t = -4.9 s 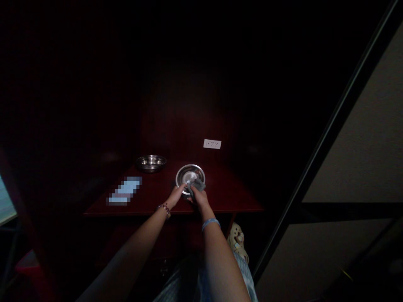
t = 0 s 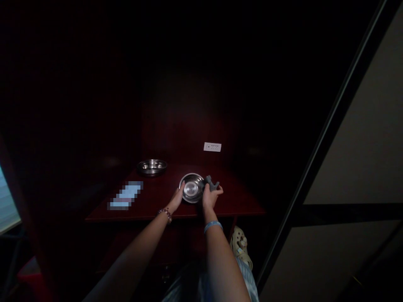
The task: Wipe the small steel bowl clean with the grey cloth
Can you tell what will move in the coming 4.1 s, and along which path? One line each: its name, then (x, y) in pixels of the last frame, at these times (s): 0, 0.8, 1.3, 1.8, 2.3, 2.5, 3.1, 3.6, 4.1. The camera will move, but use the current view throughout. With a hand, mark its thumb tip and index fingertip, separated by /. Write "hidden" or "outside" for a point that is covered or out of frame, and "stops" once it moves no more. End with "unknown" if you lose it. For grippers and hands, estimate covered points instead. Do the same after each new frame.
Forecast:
grey cloth: (211, 183) (208, 181) (193, 189) (192, 185) (191, 196) (193, 196) (191, 193) stops
right hand: (209, 185)/(218, 186) (208, 186)/(212, 180) (192, 193)/(195, 187) (191, 186)/(191, 183) (190, 196)/(192, 194) (192, 194)/(196, 192) (193, 192)/(197, 185) (193, 191)/(193, 188) (192, 191)/(193, 193)

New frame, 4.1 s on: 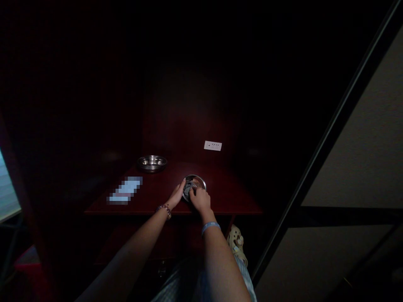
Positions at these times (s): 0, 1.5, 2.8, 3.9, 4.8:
right hand: (191, 189)/(192, 191) (186, 193)/(188, 182) (192, 198)/(193, 184) (194, 195)/(189, 185) (187, 193)/(186, 191)

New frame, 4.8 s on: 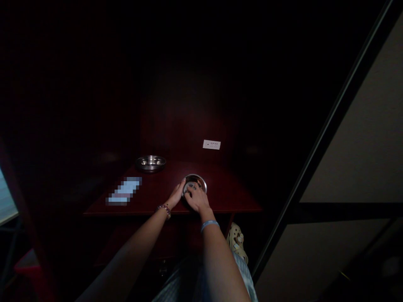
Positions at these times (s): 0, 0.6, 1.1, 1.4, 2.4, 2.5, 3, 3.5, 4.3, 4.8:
right hand: (186, 192)/(186, 190) (192, 196)/(191, 182) (191, 193)/(190, 185) (193, 187)/(189, 182) (190, 197)/(189, 187) (190, 198)/(190, 187) (192, 196)/(188, 187) (194, 192)/(189, 184) (190, 195)/(188, 193) (192, 188)/(186, 191)

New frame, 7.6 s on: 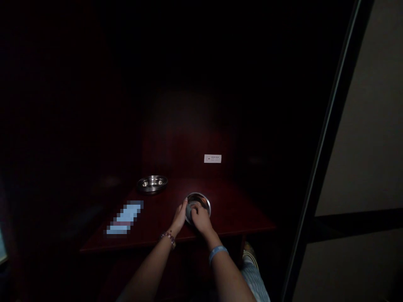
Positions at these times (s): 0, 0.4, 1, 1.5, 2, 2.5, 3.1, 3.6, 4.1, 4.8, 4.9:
right hand: (194, 210)/(188, 208) (195, 211)/(188, 209) (192, 215)/(188, 208) (191, 217)/(189, 212) (191, 218)/(189, 213) (192, 218)/(189, 210) (197, 216)/(193, 207) (200, 212)/(200, 204) (193, 213)/(192, 204) (194, 216)/(193, 208) (199, 214)/(197, 206)

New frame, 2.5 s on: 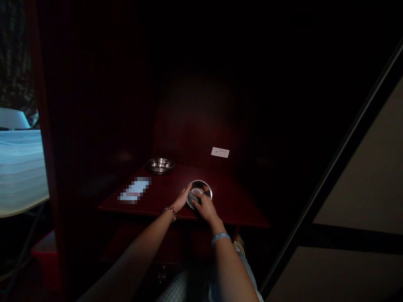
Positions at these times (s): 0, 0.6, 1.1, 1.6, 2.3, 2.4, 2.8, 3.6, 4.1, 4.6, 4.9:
grey cloth: (195, 198) (196, 196) (201, 192) (196, 192) (195, 195) (197, 196) (200, 192) (195, 198) (197, 196) (200, 196) (195, 197)
right hand: (193, 200)/(192, 193) (199, 200)/(196, 192) (202, 197)/(203, 191) (195, 197)/(196, 189) (196, 199)/(196, 192) (200, 198)/(200, 191) (200, 197)/(201, 187) (194, 201)/(192, 195) (198, 198)/(196, 191) (198, 198)/(199, 191) (195, 199)/(194, 194)

